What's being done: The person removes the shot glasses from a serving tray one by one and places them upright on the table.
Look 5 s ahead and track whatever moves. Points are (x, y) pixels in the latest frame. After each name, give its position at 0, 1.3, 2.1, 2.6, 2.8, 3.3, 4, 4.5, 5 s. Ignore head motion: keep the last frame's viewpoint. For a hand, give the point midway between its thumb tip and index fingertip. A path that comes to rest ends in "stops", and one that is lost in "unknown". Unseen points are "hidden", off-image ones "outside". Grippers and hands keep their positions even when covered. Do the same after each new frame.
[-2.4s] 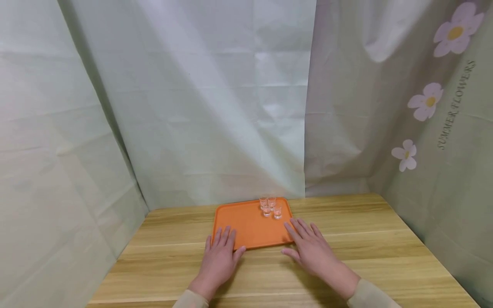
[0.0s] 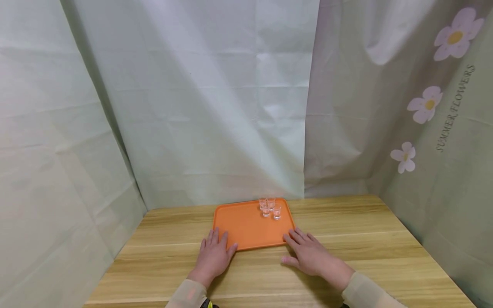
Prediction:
orange serving tray: (253, 225) (255, 230) (257, 235) (257, 238) stops
clear shot glass: (277, 213) (280, 219) (283, 223) (283, 226) stops
clear shot glass: (271, 204) (274, 208) (277, 213) (277, 215) stops
clear shot glass: (266, 211) (268, 216) (270, 221) (271, 223) stops
clear shot glass: (263, 204) (265, 208) (268, 212) (268, 215) stops
left hand: (223, 240) (223, 246) (224, 252) stops
right hand: (274, 248) (278, 258) (281, 267) (282, 272) (282, 273) (283, 277) (285, 251) (283, 230) (281, 221)

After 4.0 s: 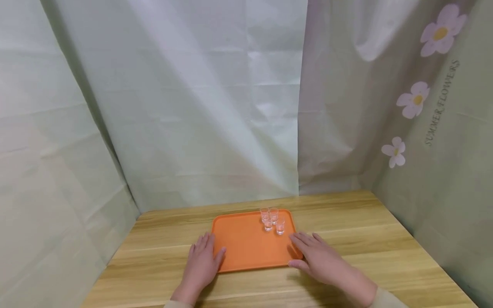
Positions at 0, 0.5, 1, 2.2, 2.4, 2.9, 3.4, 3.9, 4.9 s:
clear shot glass: (280, 228) (280, 228) (280, 228) (279, 226) (279, 226) (284, 225) (300, 219) (310, 218) (311, 218)
left hand: (210, 244) (205, 242) (201, 245) stops
right hand: (282, 251) (279, 230) (276, 221) (272, 225) (271, 225) (275, 224) (290, 217) (300, 215) (302, 216)

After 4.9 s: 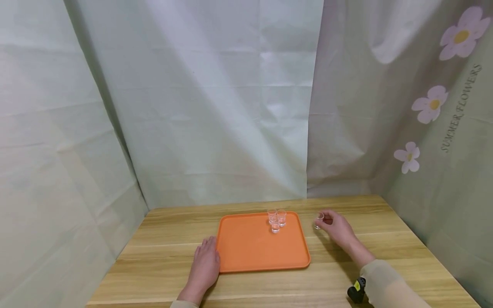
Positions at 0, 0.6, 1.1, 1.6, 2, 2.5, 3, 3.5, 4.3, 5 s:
clear shot glass: (282, 218) (282, 218) (282, 218) (282, 218) (282, 218) (282, 219) (282, 219) (283, 220) (293, 225) (317, 222)
right hand: (310, 219) (303, 208) (283, 215) (277, 217) (275, 216) (274, 217) (273, 219) (274, 219) (284, 225) (306, 220)

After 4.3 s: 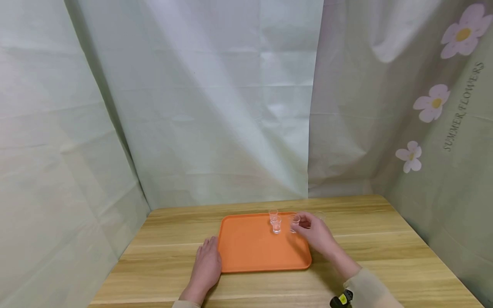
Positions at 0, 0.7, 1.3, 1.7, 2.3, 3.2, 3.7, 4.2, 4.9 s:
clear shot glass: (294, 225) (318, 222) (334, 218) (336, 222) (334, 222) stops
right hand: (285, 225) (307, 220) (323, 216) (326, 219) (325, 220) (325, 219) (327, 211) (310, 210) (282, 217)

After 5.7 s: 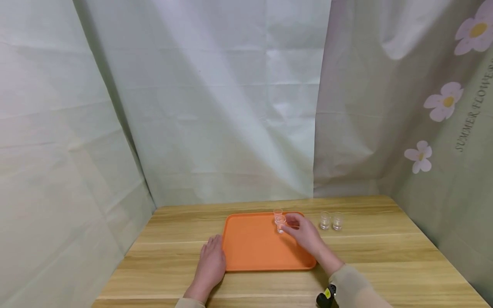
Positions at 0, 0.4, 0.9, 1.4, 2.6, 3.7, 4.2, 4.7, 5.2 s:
clear shot glass: (281, 226) (281, 226) (281, 226) (280, 226) (297, 228) (324, 234) (329, 234) stops
right hand: (275, 223) (274, 224) (272, 225) (272, 226) (286, 228) (315, 234) (319, 233) stops

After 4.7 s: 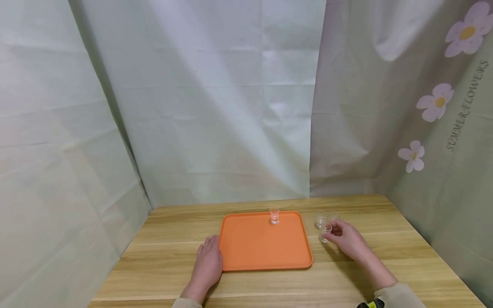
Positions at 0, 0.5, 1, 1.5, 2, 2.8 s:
right hand: (317, 233) (317, 233) (317, 231) (315, 219) (290, 218) (271, 217)

